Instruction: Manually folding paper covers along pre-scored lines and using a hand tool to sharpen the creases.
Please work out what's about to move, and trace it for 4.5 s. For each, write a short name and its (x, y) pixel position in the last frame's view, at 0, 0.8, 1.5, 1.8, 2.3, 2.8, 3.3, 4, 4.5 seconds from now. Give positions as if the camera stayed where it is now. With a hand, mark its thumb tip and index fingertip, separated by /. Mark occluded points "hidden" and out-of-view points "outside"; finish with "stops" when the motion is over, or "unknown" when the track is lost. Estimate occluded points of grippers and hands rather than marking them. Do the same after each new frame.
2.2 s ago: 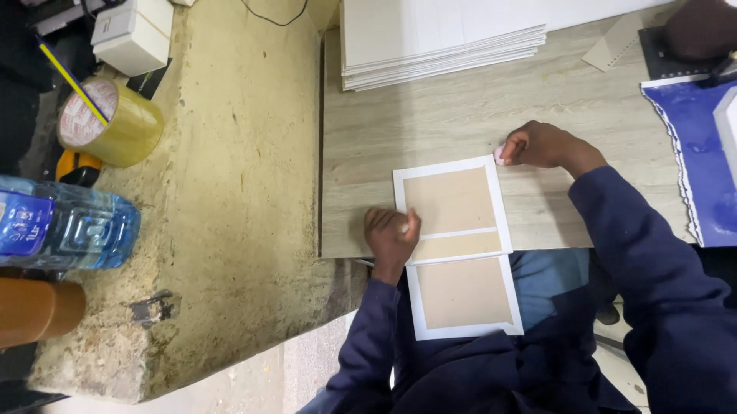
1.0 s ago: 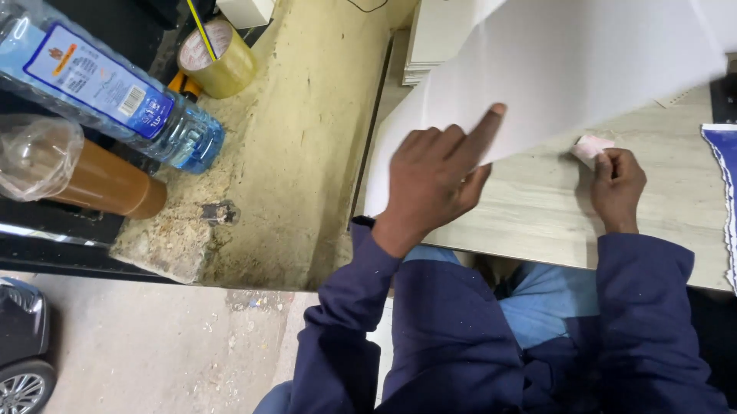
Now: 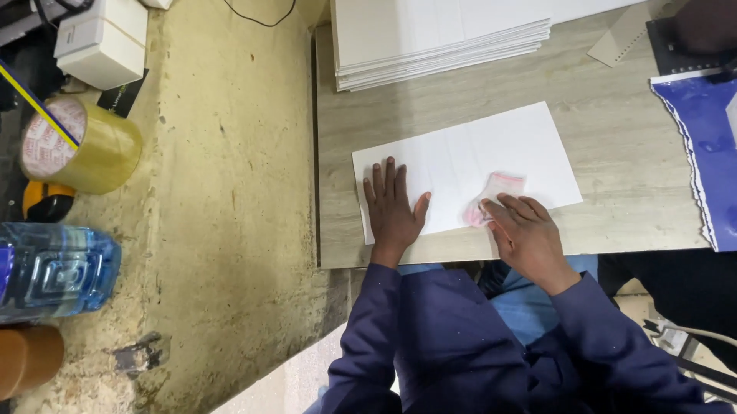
small pink and white cloth: (493, 198) (491, 192) (451, 117) (471, 196) (450, 125) (458, 216) (431, 131) (423, 125) (442, 208)
left hand: (429, 193)/(404, 168) (430, 192)/(409, 166) (428, 192)/(408, 166) (428, 190)/(409, 165) (418, 189)/(407, 166) (412, 189)/(401, 166) (400, 187)/(398, 169) (384, 183)/(382, 161) (380, 184)/(383, 162)
right hand: (489, 220)/(483, 204) (488, 209)/(485, 198) (456, 141)/(442, 128) (472, 222)/(459, 203) (453, 148)/(440, 137) (459, 244)/(442, 225) (436, 155)/(425, 145) (425, 149)/(412, 140) (456, 240)/(434, 227)

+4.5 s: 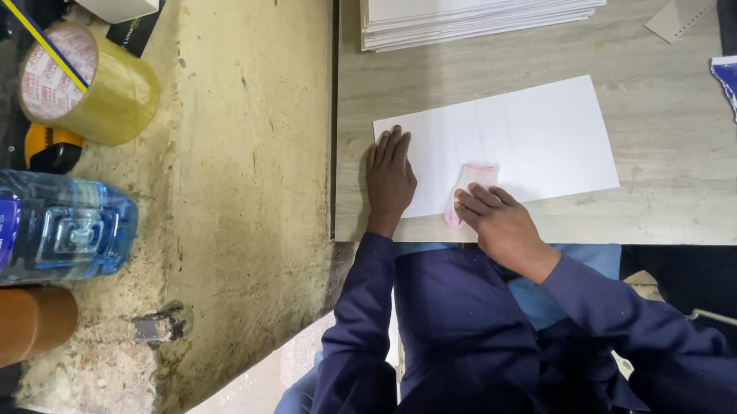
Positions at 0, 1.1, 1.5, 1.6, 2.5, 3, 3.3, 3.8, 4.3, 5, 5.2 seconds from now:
small pink and white cloth: (470, 190) (492, 134) (445, 189) (507, 152) (558, 88) (543, 112) (555, 152) (586, 110) (611, 104) (586, 122) (501, 193)
left hand: (404, 160)/(409, 137) (394, 151)/(400, 138) (416, 157)/(410, 139) (425, 162)/(411, 139) (432, 161)/(414, 137) stops
right hand: (481, 224)/(459, 209) (465, 171)/(466, 155) (458, 191)/(451, 194) (514, 155)/(511, 158) (559, 93)/(561, 95) (549, 121)/(546, 126) (573, 156)/(567, 157) (586, 124)/(581, 125) (603, 117)/(608, 122) (574, 139)/(578, 142) (512, 199)/(510, 199)

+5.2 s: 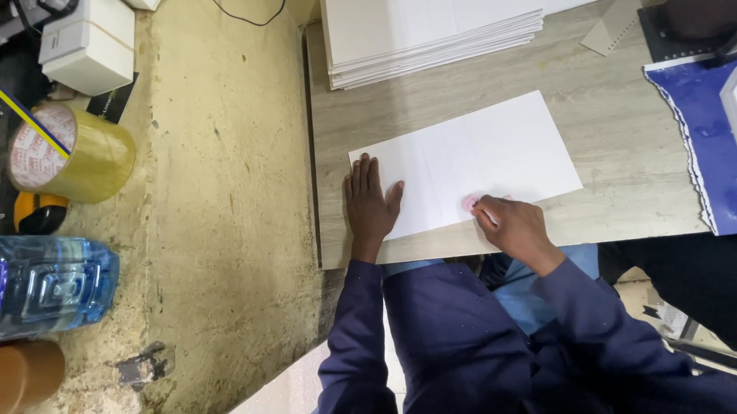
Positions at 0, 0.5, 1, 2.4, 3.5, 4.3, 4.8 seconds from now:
white paper-wrapped cardboard cover: (465, 166) (462, 154) (471, 177) (474, 181) stops
small pink and white cloth: (472, 205) (468, 112) (475, 191) (440, 215) (549, 127) (373, 191) (369, 216)
left hand: (403, 184)/(375, 162) (406, 182)/(375, 159) (413, 197)/(386, 168) (413, 195)/(387, 169) (385, 195)/(381, 175) (363, 209)/(349, 183) (360, 222)/(333, 186)
right hand: (483, 209)/(482, 209) (479, 116)/(475, 118) (489, 194)/(485, 197) (451, 227)/(450, 229) (544, 133)/(555, 134) (388, 184)/(390, 182) (373, 206)/(376, 209)

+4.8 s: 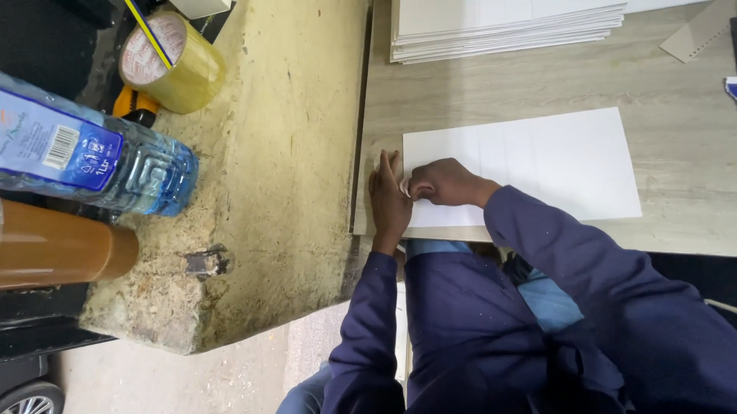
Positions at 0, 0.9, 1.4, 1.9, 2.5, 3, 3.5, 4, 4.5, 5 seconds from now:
white paper-wrapped cardboard cover: (518, 170) (520, 166) (576, 160) (575, 165) (573, 163) (575, 165) (596, 175) outside outside outside
small pink and white cloth: (407, 187) (416, 135) (531, 114) (495, 159) (494, 198) (425, 188) (400, 161) (405, 147) stops
left hand: (398, 192)/(379, 151) (451, 205)/(393, 150) (443, 193)/(425, 160) (480, 169)/(479, 144) (480, 179)/(482, 156) (436, 182)/(438, 172) (410, 154)/(411, 150) (415, 138)/(413, 140) stops
right hand: (413, 179)/(415, 182) (414, 148)/(418, 153) (535, 123)/(531, 124) (502, 167)/(500, 163) (502, 207)/(503, 207) (493, 208)/(519, 166) (607, 180)/(606, 154) (588, 3)/(569, 17) (518, 5)/(504, 42) outside

